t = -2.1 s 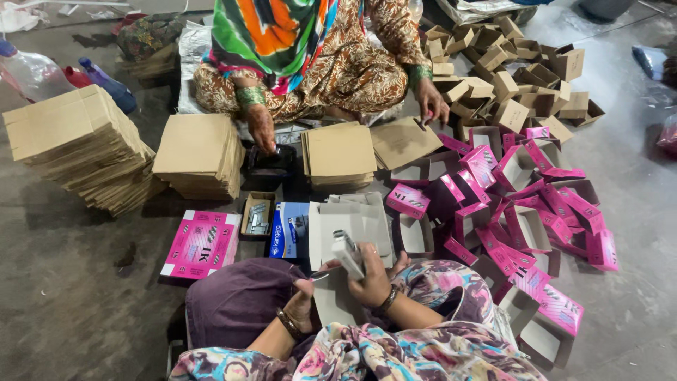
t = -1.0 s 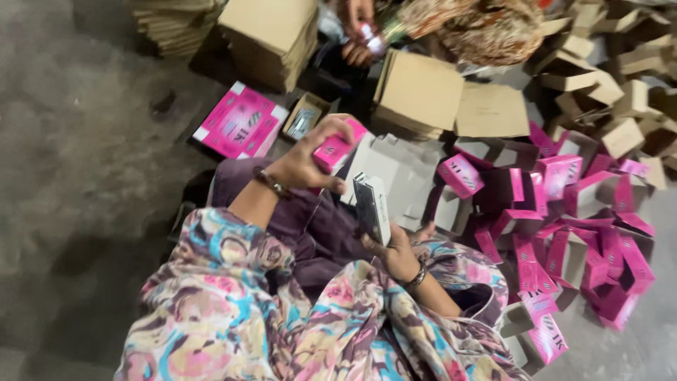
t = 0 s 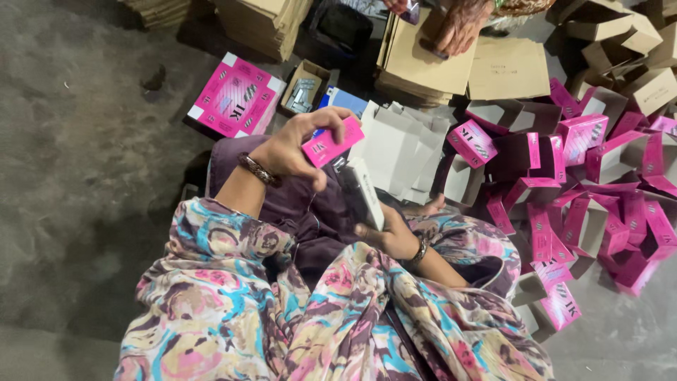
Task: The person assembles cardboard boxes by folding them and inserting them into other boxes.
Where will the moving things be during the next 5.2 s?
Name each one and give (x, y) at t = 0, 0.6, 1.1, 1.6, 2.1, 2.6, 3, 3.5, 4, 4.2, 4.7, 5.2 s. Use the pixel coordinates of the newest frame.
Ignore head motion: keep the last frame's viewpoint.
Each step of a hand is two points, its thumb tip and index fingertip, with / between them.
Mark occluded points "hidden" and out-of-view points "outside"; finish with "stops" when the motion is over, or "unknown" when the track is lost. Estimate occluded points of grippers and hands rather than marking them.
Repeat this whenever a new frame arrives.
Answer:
white and metal stapler: (363, 194) (370, 191) (379, 165) (421, 152) (408, 144) (407, 141) (437, 144) (418, 142) (404, 147) (387, 146) (429, 155) (364, 149)
pink cardboard box: (332, 142) (338, 163) (315, 89) (495, 177) stops
pink cardboard box: hidden hidden hidden hidden (384, 146) (388, 143) (373, 137) (374, 167) (376, 190) (354, 193) (354, 204) (346, 203)
left hand: (323, 195)/(339, 144) (335, 211)/(352, 152) (327, 105)/(304, 49) (388, 149)/(387, 116) (370, 175)/(357, 135) (381, 158)/(372, 137) (360, 140)/(368, 137) (365, 172)/(363, 141) (366, 155)/(388, 156) (359, 147)/(353, 154) (347, 156)/(362, 160) (386, 170)/(393, 163)
right hand: (356, 230)/(355, 211) (359, 221)/(365, 197) (359, 194)/(363, 180) (394, 175)/(402, 170) (398, 165)/(416, 151) (396, 171)/(414, 159) (414, 163)/(428, 159) (393, 168)/(412, 150) (380, 184)/(374, 181) (368, 185)/(369, 172) (396, 191)/(409, 153) (366, 180)/(380, 149)

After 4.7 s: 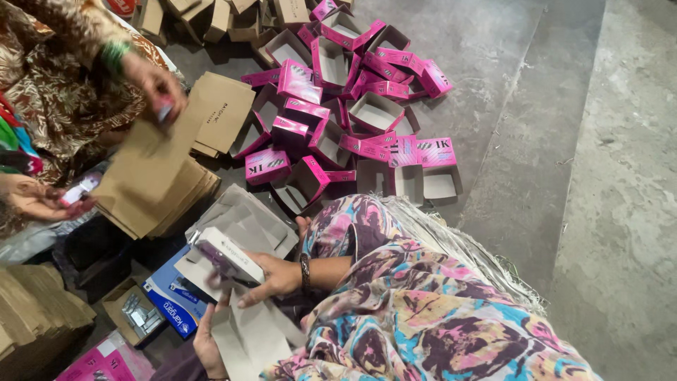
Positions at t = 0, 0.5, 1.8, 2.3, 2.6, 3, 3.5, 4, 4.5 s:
white and metal stapler: (228, 257) (188, 319) (239, 319) (234, 294) (232, 295) (253, 243) (250, 221) (237, 245) (244, 266)
pink cardboard box: (249, 337) (236, 351) (207, 290) (194, 302) (200, 302) (203, 276) (263, 270) (274, 291) (266, 302)
left hand: (208, 310)/(224, 291) (232, 290)/(238, 268) (207, 368)/(170, 326) (190, 375)/(154, 337) (199, 375)/(151, 310) (201, 322)/(93, 319) (223, 297)/(193, 288) (219, 313)/(229, 314) (206, 306)/(231, 292)
right hand: (243, 308)/(217, 274) (224, 324)/(198, 301) (256, 346)/(236, 326) (257, 317)/(245, 307) (248, 320)/(244, 307) (254, 249)/(247, 263) (263, 259)/(252, 248) (253, 283)/(253, 281) (243, 308)/(225, 285)

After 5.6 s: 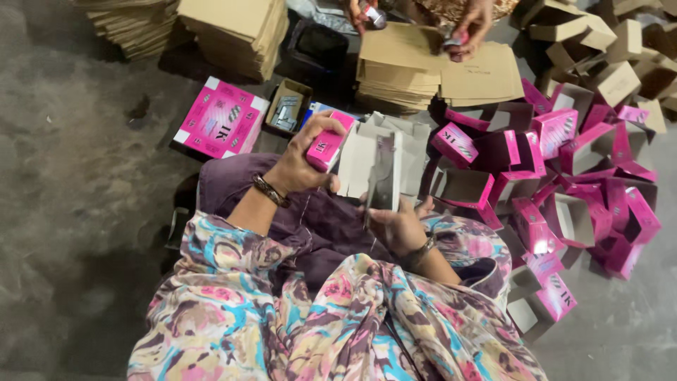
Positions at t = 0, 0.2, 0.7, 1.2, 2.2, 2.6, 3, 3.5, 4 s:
white and metal stapler: (385, 173) (358, 198) (343, 214) (365, 197) (421, 145) (398, 141) (403, 144) (445, 151) (433, 147)
pink cardboard box: (330, 141) (330, 143) (334, 172) (325, 170) (523, 137) stops
pink cardboard box: hidden hidden hidden hidden hidden (368, 143) (373, 152) (352, 147) (372, 188)
left hand: (343, 191)/(340, 133) (333, 194)/(338, 146) (323, 215)/(341, 168) (323, 212)/(328, 165) (406, 144)/(388, 90) (365, 172)/(339, 133) (369, 166)/(357, 137) (351, 154)/(355, 147) (358, 148)/(362, 136)
right hand: (387, 207)/(370, 199) (356, 230)/(353, 209) (336, 245)/(338, 223) (362, 232)/(357, 217) (391, 167)/(392, 166) (387, 169)/(394, 163) (391, 170)/(401, 164) (421, 159)/(416, 163) (404, 182)/(399, 180)

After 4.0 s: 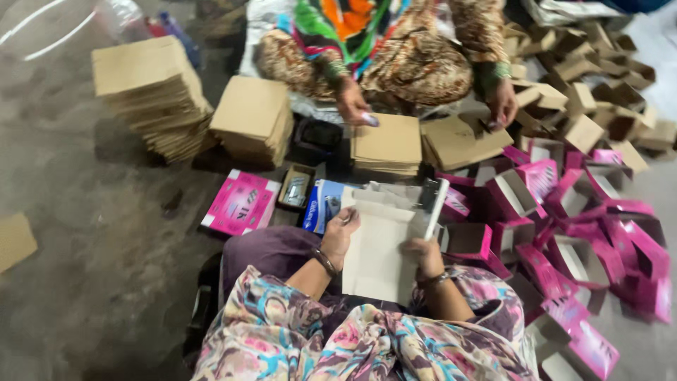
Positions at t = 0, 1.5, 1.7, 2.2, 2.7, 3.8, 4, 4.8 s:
white and metal stapler: (432, 208) (400, 237) (410, 225) (415, 227) (366, 255) (359, 264) (368, 255) (376, 245)
pink cardboard box: (381, 252) (369, 280) (363, 269) (337, 206) (336, 207) (333, 220) stops
left hand: (362, 217)/(364, 206) (360, 232)/(366, 224) (347, 233)/(365, 228) (305, 195)/(324, 178) (340, 254)/(348, 206) (329, 265)/(343, 217) (324, 257)/(338, 213) (338, 261)/(345, 193)
right hand: (411, 243)/(406, 242) (386, 256)/(392, 236) (392, 244)/(395, 230) (399, 247)/(396, 236) (368, 284)/(361, 269) (359, 295)/(352, 282) (366, 286)/(361, 275) (373, 272)/(369, 262)

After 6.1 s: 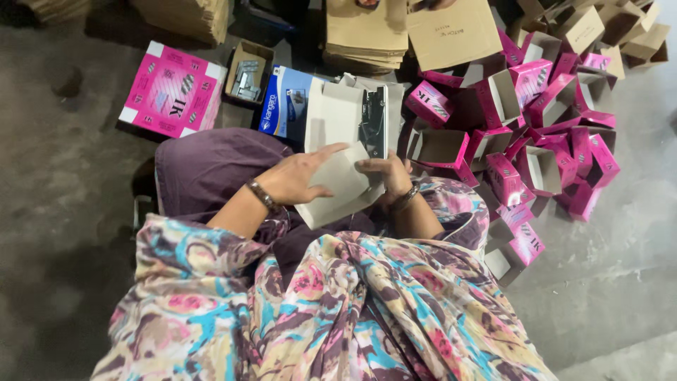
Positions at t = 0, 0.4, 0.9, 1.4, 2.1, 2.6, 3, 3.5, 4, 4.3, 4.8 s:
white and metal stapler: (374, 123) (402, 106) (445, 124) (396, 145) (386, 135) (345, 188) (333, 196) (336, 179) (337, 175) (349, 161) (385, 136)
pink cardboard box: (341, 185) (342, 178) (378, 166) (346, 177) (318, 134) (312, 134) (320, 150) (293, 136) (303, 152) (290, 117) (445, 155)
left hand: (330, 197)/(341, 148) (329, 140)/(324, 161) (351, 123)/(365, 130) (335, 135)/(333, 123) (333, 181)/(322, 114) (320, 191)/(317, 138) (313, 206)/(324, 154) (288, 189)/(287, 138) (299, 203)/(309, 137) (295, 166)/(303, 93) (410, 174)/(415, 94)
right hand: (364, 163)/(361, 152) (389, 138)/(376, 132) (391, 157)/(403, 134) (370, 176)/(372, 161) (365, 174)/(366, 159) (344, 218)/(338, 191) (325, 225)/(325, 202) (334, 214)/(328, 201) (326, 203)/(334, 192) (343, 191)/(337, 190) (356, 162)/(356, 155)

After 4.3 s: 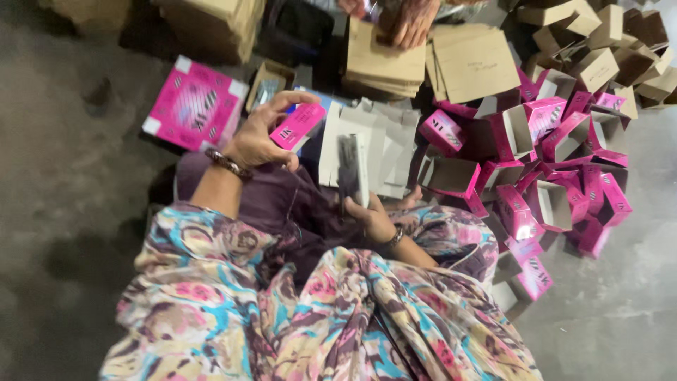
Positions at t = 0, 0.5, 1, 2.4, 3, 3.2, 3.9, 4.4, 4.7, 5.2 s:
white and metal stapler: (352, 170) (388, 148) (375, 130) (410, 146) (415, 143) (395, 141) (440, 156) (395, 157) (391, 164) (393, 157)
pink cardboard box: (297, 125) (442, 167) stops
pink cardboard box: hidden hidden (344, 135) (368, 166) (370, 183) (358, 194) (359, 201) (347, 203) (349, 210) (315, 133)
left hand: (301, 171)/(313, 102) (413, 185)/(420, 108) (339, 170)/(318, 133) (347, 173)/(348, 126) (340, 135)/(362, 145) (346, 143)/(353, 153) (343, 147)/(367, 154) (346, 146)/(348, 137) (312, 170)/(361, 164) (327, 176)/(328, 119)
right hand: (346, 199)/(340, 198) (359, 172)/(359, 165) (367, 161)/(378, 146) (378, 170)/(396, 153) (399, 181)/(394, 179) (381, 187)/(378, 181) (385, 195)/(399, 156) (372, 183)/(385, 158) (375, 184)/(393, 159) (365, 193)/(368, 178)

